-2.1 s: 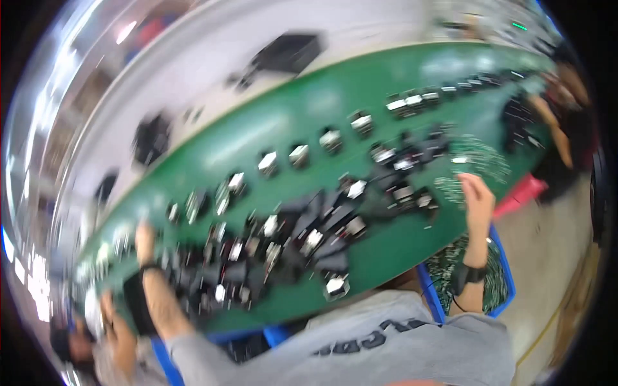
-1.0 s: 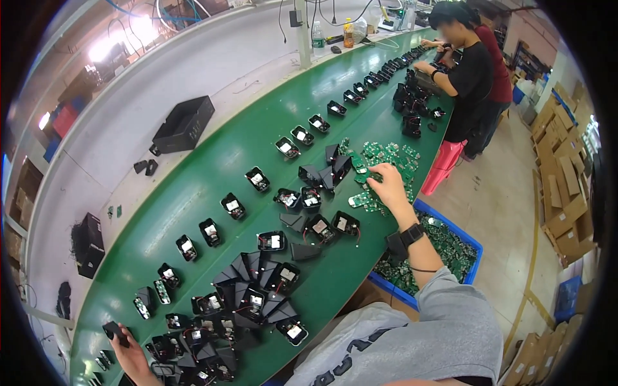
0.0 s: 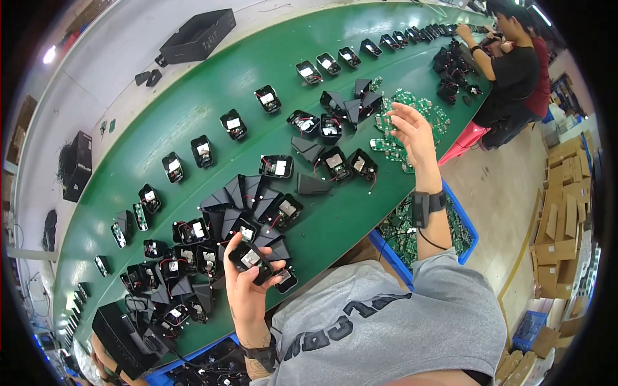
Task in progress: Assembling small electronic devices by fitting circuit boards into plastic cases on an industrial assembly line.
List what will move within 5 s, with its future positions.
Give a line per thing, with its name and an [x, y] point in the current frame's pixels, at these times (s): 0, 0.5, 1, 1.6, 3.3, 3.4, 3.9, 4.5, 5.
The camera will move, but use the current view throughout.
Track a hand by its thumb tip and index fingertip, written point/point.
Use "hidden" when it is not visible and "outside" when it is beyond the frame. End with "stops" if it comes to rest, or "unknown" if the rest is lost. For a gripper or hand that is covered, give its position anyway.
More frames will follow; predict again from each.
black plastic case: [251, 262] [262, 245] [266, 242] [274, 236] [279, 245] stops
green circuit board: [389, 118] [348, 148] [335, 176] [299, 200] [282, 245] stops
left hand: [254, 270]/[237, 235] [274, 258]/[245, 216] [278, 247]/[250, 211] [288, 241]/[257, 203] [300, 262]/[262, 209] [299, 258]/[260, 209] [298, 256]/[255, 209] stops
right hand: [394, 118]/[393, 103] [359, 145]/[358, 137] [342, 162]/[330, 148] [290, 178]/[281, 175] [280, 226]/[272, 220] [281, 226]/[272, 219] [283, 223]/[274, 219] [282, 228]/[275, 222] [282, 229]/[274, 223]

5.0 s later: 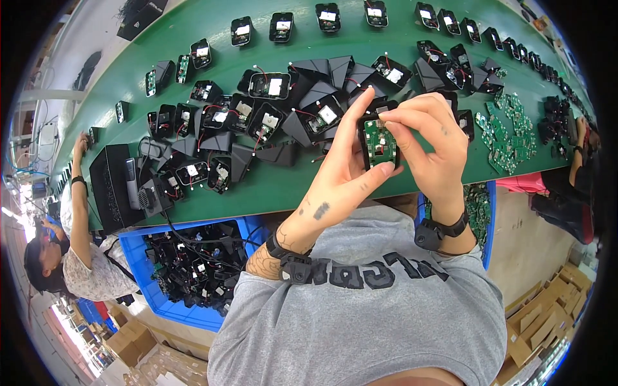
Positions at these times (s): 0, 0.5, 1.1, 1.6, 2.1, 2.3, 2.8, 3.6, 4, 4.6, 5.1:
black plastic case: [379, 143] [383, 143] [379, 147] [360, 129] [357, 143] [359, 140] [358, 140] [359, 138] [359, 139] [354, 141] [352, 137]
green circuit board: [380, 143] [384, 141] [379, 145] [359, 128] [357, 143] [362, 142] [363, 142] [367, 138] [367, 139] hidden hidden
left hand: [396, 167]/[367, 91] [395, 161]/[369, 90] [382, 154]/[385, 126] [377, 145]/[365, 103] [357, 149]/[343, 116] [360, 151]/[344, 118] [364, 152]/[348, 123] [363, 148]/[345, 120] [364, 151]/[348, 122] stops
right hand: [390, 127]/[391, 115] [383, 140]/[381, 103] [373, 148]/[368, 112] [376, 144]/[376, 131] [387, 150]/[383, 152] [380, 157]/[383, 154] [388, 144]/[385, 145] [380, 152]/[384, 150] [384, 156]/[386, 152] [378, 149]/[380, 144] [379, 146]/[381, 141]

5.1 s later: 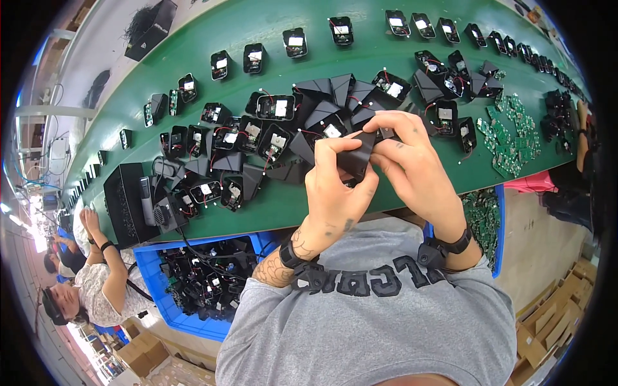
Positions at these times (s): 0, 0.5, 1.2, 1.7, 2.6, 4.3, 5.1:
black plastic case: [355, 154] [358, 154] [365, 179] [363, 156] [189, 70] [180, 82] [180, 82]
green circuit board: hidden [370, 154] [364, 179] [369, 156] hidden [178, 82] [178, 82]
black plastic case: hidden hidden hidden hidden hidden [128, 122] [316, 159]
left hand: [369, 165]/[353, 142] [369, 162]/[347, 140] [353, 172]/[367, 162] [367, 168]/[358, 142] [188, 82]/[179, 59] [126, 122]/[123, 110] [319, 169]/[307, 128]
right hand: [382, 161]/[383, 157] [381, 159]/[386, 154] [399, 188]/[381, 181] [385, 171]/[390, 166] [459, 119]/[454, 119] [521, 151]/[519, 148] [504, 118]/[507, 107]

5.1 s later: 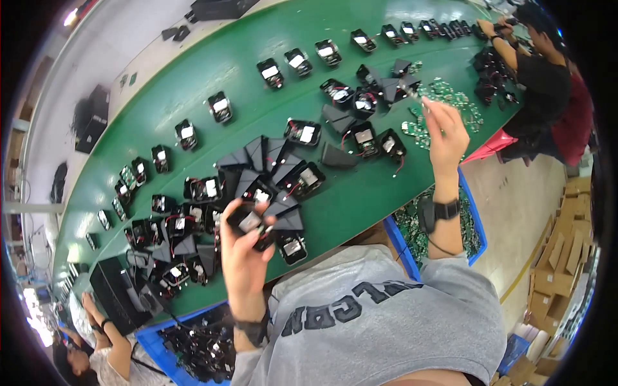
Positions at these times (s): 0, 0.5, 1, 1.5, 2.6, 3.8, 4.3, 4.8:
black plastic case: [251, 226] [286, 200] [288, 203] [295, 194] [300, 205] [292, 194] [296, 211] [294, 206]
green circuit board: [411, 93] [347, 189] [319, 202] [309, 204] [304, 205] [291, 194] [295, 211] [299, 206]
left hand: [254, 235]/[237, 200] [292, 209]/[274, 168] [295, 212]/[279, 173] [294, 222]/[284, 166] [320, 222]/[278, 163] [317, 203]/[281, 170] [297, 218]/[274, 191] [297, 218]/[286, 189]
right hand: [429, 112]/[428, 100] [360, 179]/[349, 156] [321, 184]/[316, 172] [318, 189]/[310, 179] [303, 192]/[295, 183] [311, 195]/[307, 187] [315, 204]/[313, 204] [316, 215]/[314, 209]

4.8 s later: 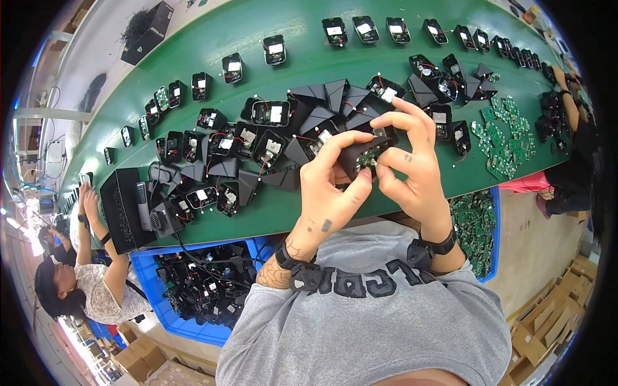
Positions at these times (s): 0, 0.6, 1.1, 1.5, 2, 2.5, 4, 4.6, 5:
black plastic case: [367, 156] [365, 146] [359, 162] [351, 147] [310, 119] [118, 140] hidden hidden hidden
green circuit board: [372, 158] [364, 160] [357, 162] [353, 145] [321, 119] hidden hidden hidden hidden
black plastic case: [153, 112] [153, 112] [153, 112] [153, 112] [153, 112] [153, 112] [101, 128] [254, 159] [270, 161]
left hand: [366, 170]/[364, 137] [367, 165]/[367, 128] [340, 159]/[360, 156] [346, 152]/[350, 125] [315, 137]/[297, 99] [116, 144]/[112, 137] [108, 124]/[109, 111] [243, 170]/[245, 138] [278, 160]/[274, 140]
right hand: [386, 172]/[385, 166] [386, 153]/[380, 138] [393, 179]/[377, 166] [379, 157]/[378, 148] [339, 169]/[326, 136] [442, 301]/[443, 295] [428, 308]/[432, 305] [426, 301]/[424, 297] [441, 273]/[436, 270]

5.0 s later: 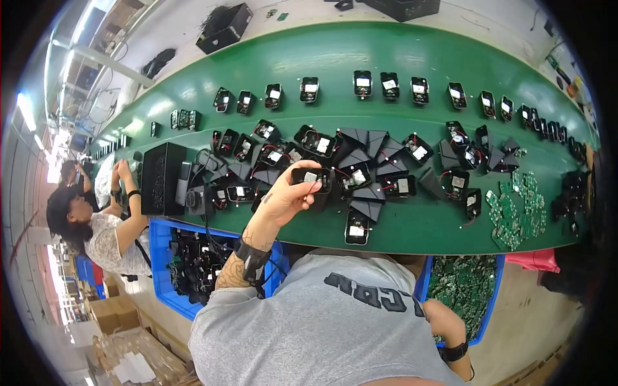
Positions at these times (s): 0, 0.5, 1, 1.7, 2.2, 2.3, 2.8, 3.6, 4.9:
black plastic case: [311, 180] [359, 182] [363, 204] [365, 195] [376, 190] [372, 188] [369, 185] [373, 185] [387, 190]
green circuit board: hidden hidden hidden hidden [450, 190] [432, 180] [383, 193] [384, 195] [381, 188]
left hand: [317, 182]/[318, 165] [357, 185]/[366, 168] [340, 188]/[370, 189] [362, 176]/[383, 165] [371, 180]/[375, 161] [371, 179]/[370, 160] [370, 183]/[367, 161] [365, 184]/[364, 158] [384, 213]/[377, 164]
right hand: [424, 324]/[421, 320] [449, 230]/[442, 215] [398, 218]/[402, 213] [503, 211]/[511, 197] [451, 200]/[455, 187] [430, 205]/[438, 189] [393, 218]/[391, 201] [399, 217]/[395, 200] [400, 225]/[393, 209]

